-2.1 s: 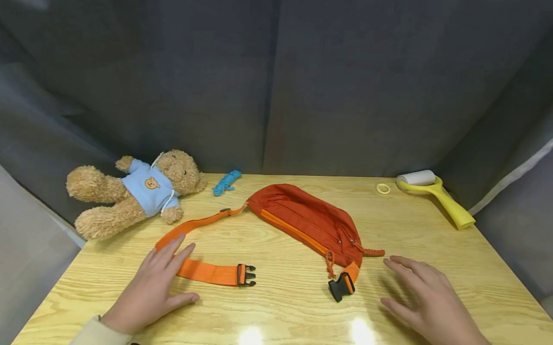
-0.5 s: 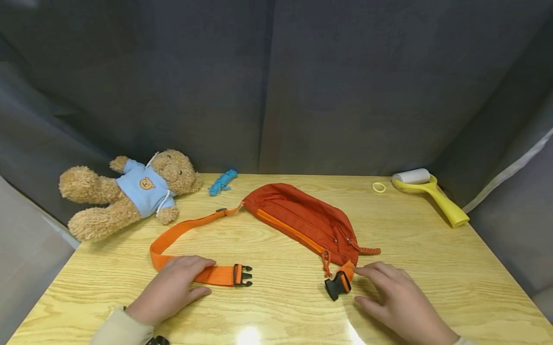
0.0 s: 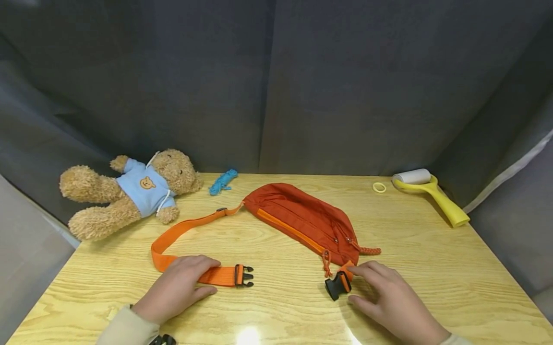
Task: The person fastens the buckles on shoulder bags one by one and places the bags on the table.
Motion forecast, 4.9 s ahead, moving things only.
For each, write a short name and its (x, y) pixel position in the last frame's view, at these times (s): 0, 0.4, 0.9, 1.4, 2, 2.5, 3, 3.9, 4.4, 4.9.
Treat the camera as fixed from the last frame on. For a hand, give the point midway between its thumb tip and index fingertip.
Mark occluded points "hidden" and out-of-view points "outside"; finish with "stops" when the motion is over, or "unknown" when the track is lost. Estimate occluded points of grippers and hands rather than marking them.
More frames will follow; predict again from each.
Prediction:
left hand: (231, 274) (233, 271) (239, 271) (248, 272) (252, 272) stops
right hand: (352, 281) (350, 281) (348, 280) (347, 279) (346, 277) (344, 277) (344, 277) (340, 276) stops

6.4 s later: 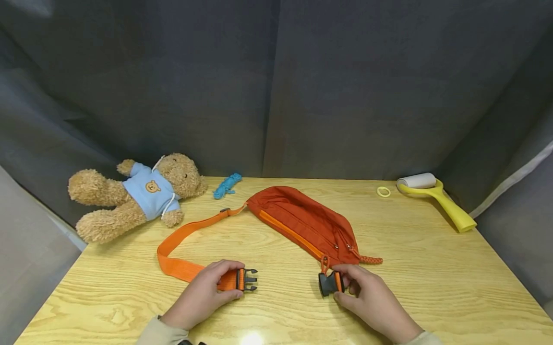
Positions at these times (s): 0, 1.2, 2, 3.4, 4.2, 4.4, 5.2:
right hand: (338, 278) (335, 279) (331, 280) (329, 280) stops

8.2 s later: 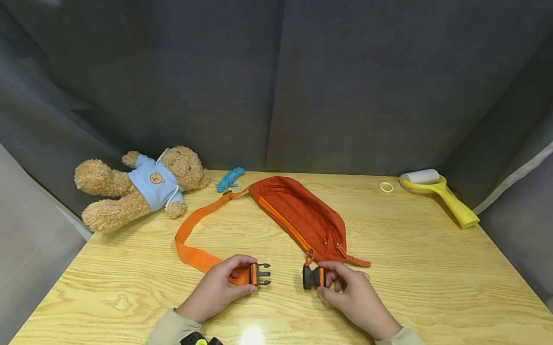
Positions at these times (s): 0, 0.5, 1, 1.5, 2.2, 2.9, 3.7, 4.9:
left hand: (266, 270) (268, 271) (270, 271) (270, 272) (271, 273) (273, 274) (276, 275) (278, 276)

